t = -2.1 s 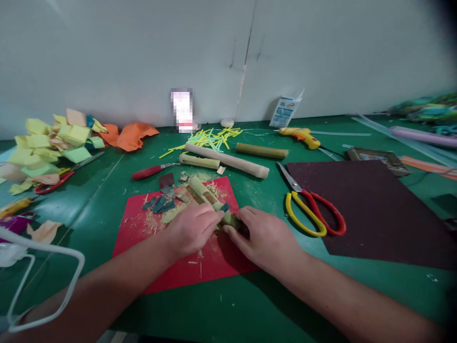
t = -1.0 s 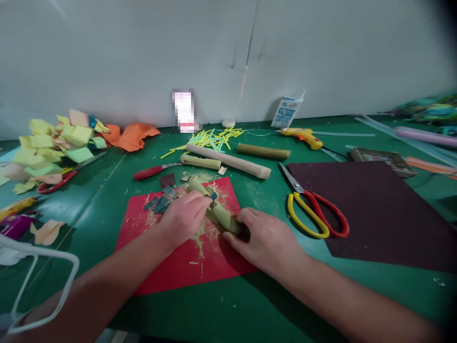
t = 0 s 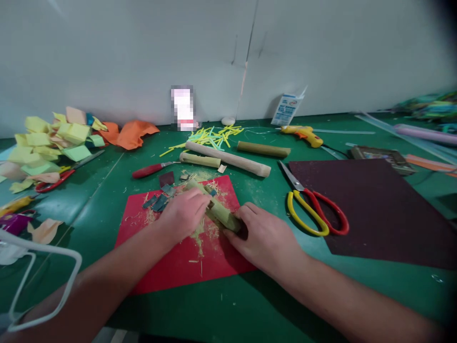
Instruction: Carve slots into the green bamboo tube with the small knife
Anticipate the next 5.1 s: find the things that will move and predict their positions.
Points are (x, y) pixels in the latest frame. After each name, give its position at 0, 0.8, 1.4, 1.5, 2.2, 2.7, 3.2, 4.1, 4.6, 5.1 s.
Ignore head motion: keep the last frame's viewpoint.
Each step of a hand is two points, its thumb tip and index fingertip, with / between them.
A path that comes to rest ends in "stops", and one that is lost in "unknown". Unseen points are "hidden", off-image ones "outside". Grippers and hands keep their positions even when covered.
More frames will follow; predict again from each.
green bamboo tube with slot: (216, 207) (214, 206) (215, 206) (215, 206) (214, 206) (216, 207) (213, 201) (214, 200) stops
small blue-grey sandpaper scrap: (212, 192) (222, 205) (219, 199) (209, 190) (207, 189) (211, 191) (222, 200) (214, 189) (232, 213) (219, 194)
left hand: (212, 205)/(215, 206) (216, 210)/(219, 212) (214, 207)/(216, 210) (212, 205)/(213, 209) (207, 200)/(211, 201) (208, 200)/(212, 200) (217, 211)/(221, 211) (214, 201)/(216, 203) (223, 219)/(226, 222) (219, 209)/(221, 210)

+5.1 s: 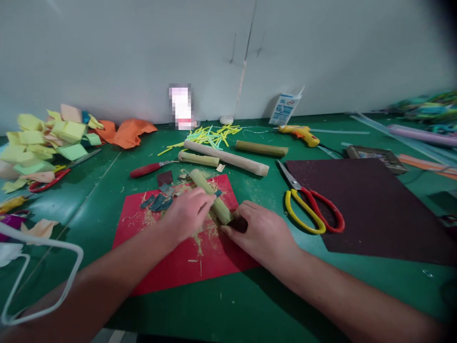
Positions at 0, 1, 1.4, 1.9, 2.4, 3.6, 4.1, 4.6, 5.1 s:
small blue-grey sandpaper scrap: (218, 193) (206, 185) (194, 179) (195, 178) (214, 201) (199, 193) (193, 203) stops
small dark brown sandpaper square: (165, 178) (165, 178) (165, 178) (165, 178) (165, 178) (165, 178) (165, 178) (164, 176) (156, 167)
left hand: (217, 209)/(220, 210) (201, 194)/(206, 192) (189, 185)/(194, 182) (194, 187)/(197, 186) (205, 204)/(207, 207) (199, 200)/(201, 190) (165, 179)/(162, 171) (164, 178)/(164, 166) (161, 171)/(160, 162)
right hand: (228, 225)/(238, 226) (224, 227)/(233, 221) (228, 227)/(233, 222) (227, 227)/(235, 224) (227, 228)/(233, 224) (225, 228)/(234, 220) (289, 196)/(304, 199) (303, 202)/(310, 200) (303, 200)/(311, 194)

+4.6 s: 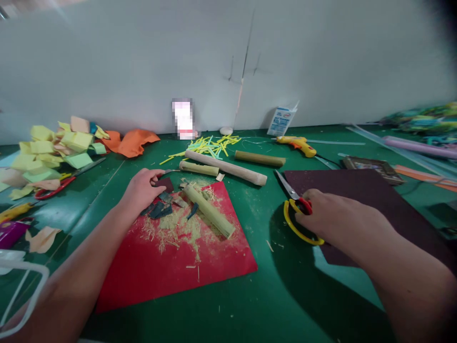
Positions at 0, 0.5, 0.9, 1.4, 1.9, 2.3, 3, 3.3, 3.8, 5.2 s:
red and yellow handled scissors: (301, 208) (299, 207) (298, 199) (300, 198) (276, 201) (240, 225) (234, 229) (233, 230) (234, 235) (237, 233)
small dark brown sandpaper square: (165, 185) (159, 177) (160, 177) (163, 176) (179, 176) (181, 181) (193, 191) (197, 193) stops
left hand: (165, 186)/(165, 173) (162, 179)/(161, 170) (162, 178)/(162, 177) (163, 175)/(163, 175) (176, 179)/(178, 179) (181, 183)/(182, 184) (192, 194)/(194, 197) (195, 196)/(198, 198) (197, 198)/(198, 198) (195, 194)/(197, 199)
right hand: (300, 212)/(307, 209) (300, 209)/(308, 204) (292, 200)/(307, 183) (291, 200)/(302, 195) (264, 219)/(269, 182) (235, 266)/(237, 195) (231, 279)/(230, 203) (230, 283)/(228, 206) (230, 259)/(228, 209) (237, 239)/(225, 210)

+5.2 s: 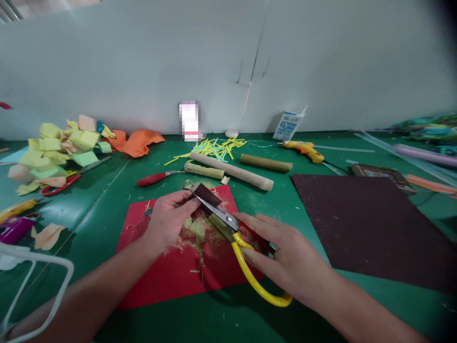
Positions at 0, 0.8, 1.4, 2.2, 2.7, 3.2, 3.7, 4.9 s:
red and yellow handled scissors: (247, 240) (282, 207) (298, 212) (304, 217) stops
small dark brown sandpaper square: (206, 198) (164, 185) hidden hidden hidden hidden (168, 186) (168, 186)
narrow dark sandpaper strip: hidden hidden hidden hidden (208, 169) hidden hidden (185, 203)
left hand: (201, 198)/(203, 202) (167, 179)/(168, 174) (213, 183)/(213, 182) (215, 183)/(210, 183) (206, 168)/(206, 170) (182, 173)/(184, 160) (197, 203)/(202, 199) (191, 203)/(196, 195)
right hand: (244, 245)/(232, 215) (276, 210)/(280, 200) (308, 218)/(296, 210) (246, 231)/(244, 213) (229, 247)/(223, 229) (234, 242)/(226, 229) (235, 242)/(227, 228) (231, 240)/(227, 224)

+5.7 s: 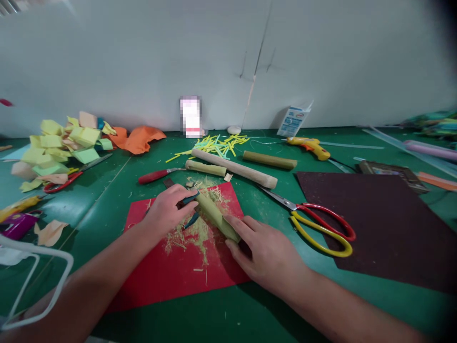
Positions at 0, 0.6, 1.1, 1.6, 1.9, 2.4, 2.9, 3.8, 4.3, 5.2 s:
narrow dark sandpaper strip: (189, 200) (201, 200) (197, 200) (198, 196) (210, 208) hidden hidden hidden (197, 195) (192, 195)
left hand: (195, 201)/(199, 193) (199, 202)/(205, 200) (198, 201)/(202, 200) (197, 201)/(202, 197) (205, 207)/(209, 208) (204, 208)/(207, 208) (203, 206)/(208, 205) (204, 208)/(211, 205) (202, 203)/(205, 204) (196, 196)/(201, 191)
right hand: (233, 240)/(225, 219) (231, 242)/(224, 220) (231, 241)/(226, 220) (232, 241)/(226, 221) (231, 241)/(224, 220) (231, 242)/(226, 221) (232, 243)/(232, 230) (235, 242)/(240, 240) (234, 241)/(241, 239) (237, 240)/(239, 234)

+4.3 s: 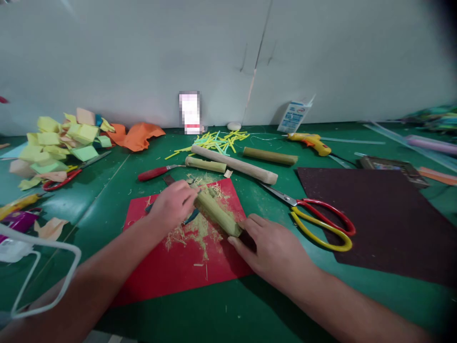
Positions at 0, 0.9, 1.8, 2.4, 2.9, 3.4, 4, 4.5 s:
left hand: (202, 200)/(205, 201) (196, 193)/(201, 188) (197, 195)/(201, 196) (197, 195)/(198, 200) (202, 203)/(204, 207) stops

